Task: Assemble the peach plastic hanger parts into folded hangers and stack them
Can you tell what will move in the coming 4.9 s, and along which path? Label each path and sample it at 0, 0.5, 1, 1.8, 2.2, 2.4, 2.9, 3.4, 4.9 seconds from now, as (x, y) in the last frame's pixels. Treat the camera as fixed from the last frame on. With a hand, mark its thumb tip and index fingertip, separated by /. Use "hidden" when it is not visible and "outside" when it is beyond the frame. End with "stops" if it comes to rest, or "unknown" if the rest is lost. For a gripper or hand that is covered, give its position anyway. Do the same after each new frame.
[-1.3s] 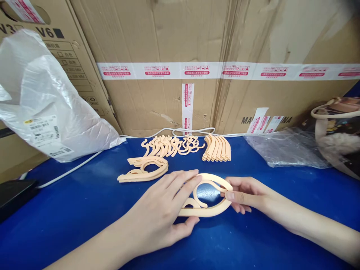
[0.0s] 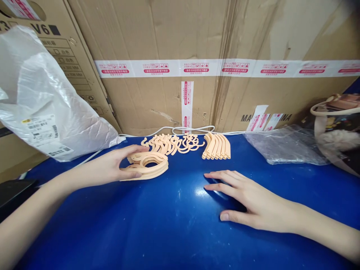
left hand: (144, 166)/(150, 150) (143, 167)/(149, 151) (144, 176)/(148, 149) (146, 176)/(150, 146) (145, 178)/(150, 147) (141, 164)/(144, 142) (130, 165)/(131, 160) (134, 163)/(134, 160) (133, 162)/(132, 159)

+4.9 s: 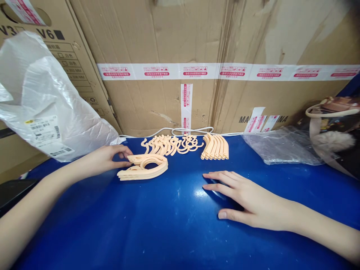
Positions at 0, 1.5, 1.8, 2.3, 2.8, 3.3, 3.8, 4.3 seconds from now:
curved peach hanger arm: hidden hidden hidden hidden hidden hidden (225, 146) (242, 167)
curved peach hanger arm: hidden hidden hidden hidden hidden hidden (225, 144) (241, 165)
left hand: (133, 162)/(132, 160) (117, 166)/(115, 168) (146, 186)/(142, 189) (125, 181)/(123, 175) unknown

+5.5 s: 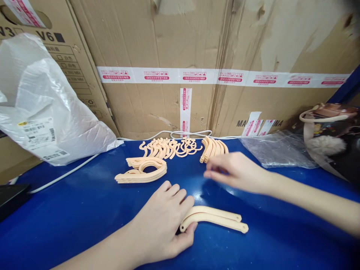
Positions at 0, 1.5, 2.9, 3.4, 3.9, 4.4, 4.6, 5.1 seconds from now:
left hand: (194, 221)/(187, 219) (194, 228)/(186, 219) unknown
right hand: (205, 175)/(210, 175) (220, 193)/(226, 197) (220, 192)/(226, 194) (219, 194)/(226, 194) (220, 193)/(226, 195) (222, 184)/(227, 186) (220, 176)/(220, 178) (223, 174)/(210, 172)

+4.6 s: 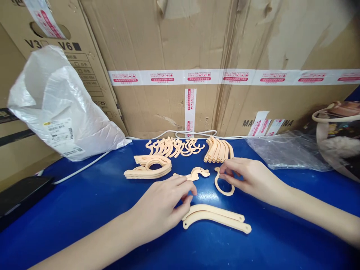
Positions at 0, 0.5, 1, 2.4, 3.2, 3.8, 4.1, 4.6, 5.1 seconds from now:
curved peach hanger arm: (217, 218) (217, 219) (217, 218) (209, 173) (187, 186) (187, 189) (189, 187) (188, 188) (187, 190)
peach plastic hanger hook: (220, 187) (219, 185) (220, 186) (213, 163) (212, 166) (216, 162) (215, 163) (216, 163) (214, 166)
left hand: (188, 198)/(196, 200) (188, 205)/(195, 210) (183, 209)/(196, 212) (191, 164)/(195, 169) (195, 183)/(197, 183) (196, 192)/(194, 197) (197, 189)/(201, 189) (198, 190)/(202, 190) (201, 192)/(203, 188)
right hand: (222, 174)/(223, 176) (225, 173)/(213, 171) (224, 174)/(217, 173) (212, 176)/(215, 182) (207, 179)/(209, 172) (212, 170)/(211, 161) (214, 171)/(209, 151) (214, 172)/(208, 154) (214, 175)/(207, 157)

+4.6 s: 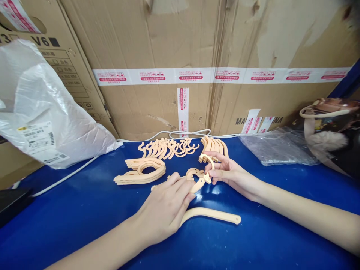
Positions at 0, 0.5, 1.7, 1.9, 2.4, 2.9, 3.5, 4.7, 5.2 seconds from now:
curved peach hanger arm: (183, 191) (182, 194) (178, 197) (175, 199) (169, 213) (169, 213) (169, 215) (176, 215) (159, 199)
curved peach hanger arm: (209, 213) (209, 213) (209, 213) (209, 213) (204, 209) (208, 200) (212, 195) (213, 201) (212, 184)
peach plastic hanger hook: (210, 164) (209, 167) (209, 169) (209, 174) (199, 174) (189, 168) (190, 170) (190, 174) (198, 177)
left hand: (192, 195)/(196, 194) (195, 196)/(198, 191) (194, 200)/(196, 196) (195, 198)/(196, 195) (198, 195)/(194, 201) (197, 185)/(193, 189) (194, 181)/(198, 183) (198, 191)/(193, 216) (195, 203)/(192, 203)
right hand: (208, 174)/(202, 154) (208, 177)/(201, 158) (205, 180)/(201, 159) (204, 187)/(201, 163) (199, 208)/(200, 184) (208, 198)/(202, 206) (204, 198)/(200, 197) (205, 204)/(205, 206) (204, 199)/(204, 195)

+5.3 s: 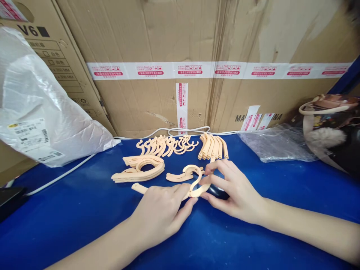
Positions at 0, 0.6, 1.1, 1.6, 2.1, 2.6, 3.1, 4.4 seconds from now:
curved peach hanger arm: (157, 197) (193, 213) (205, 203) (214, 196) (218, 203) (217, 205) (212, 206) (211, 192)
curved peach hanger arm: (210, 178) (208, 168) (212, 165) (213, 166) (214, 166) (213, 168) (212, 169) (214, 162)
peach plastic hanger hook: (196, 174) (202, 169) (211, 171) (213, 172) (214, 172) (212, 174) (210, 174) (213, 168)
peach hanger extension with clip: (184, 176) (184, 176) (184, 176) (187, 173) (187, 174) (180, 184) (175, 184) (182, 187)
left hand: (195, 199)/(193, 198) (202, 215)/(202, 203) (199, 207)/(199, 205) (194, 198)/(203, 183) (194, 199)/(195, 177) (174, 189)/(183, 186) (172, 188)/(183, 187) (189, 189)/(189, 196)
right hand: (204, 193)/(202, 187) (211, 178)/(209, 181) (221, 175)/(211, 172) (220, 173)/(207, 165) (218, 172)/(208, 167) (215, 171)/(206, 168) (209, 214)/(218, 208) (208, 196)/(199, 189)

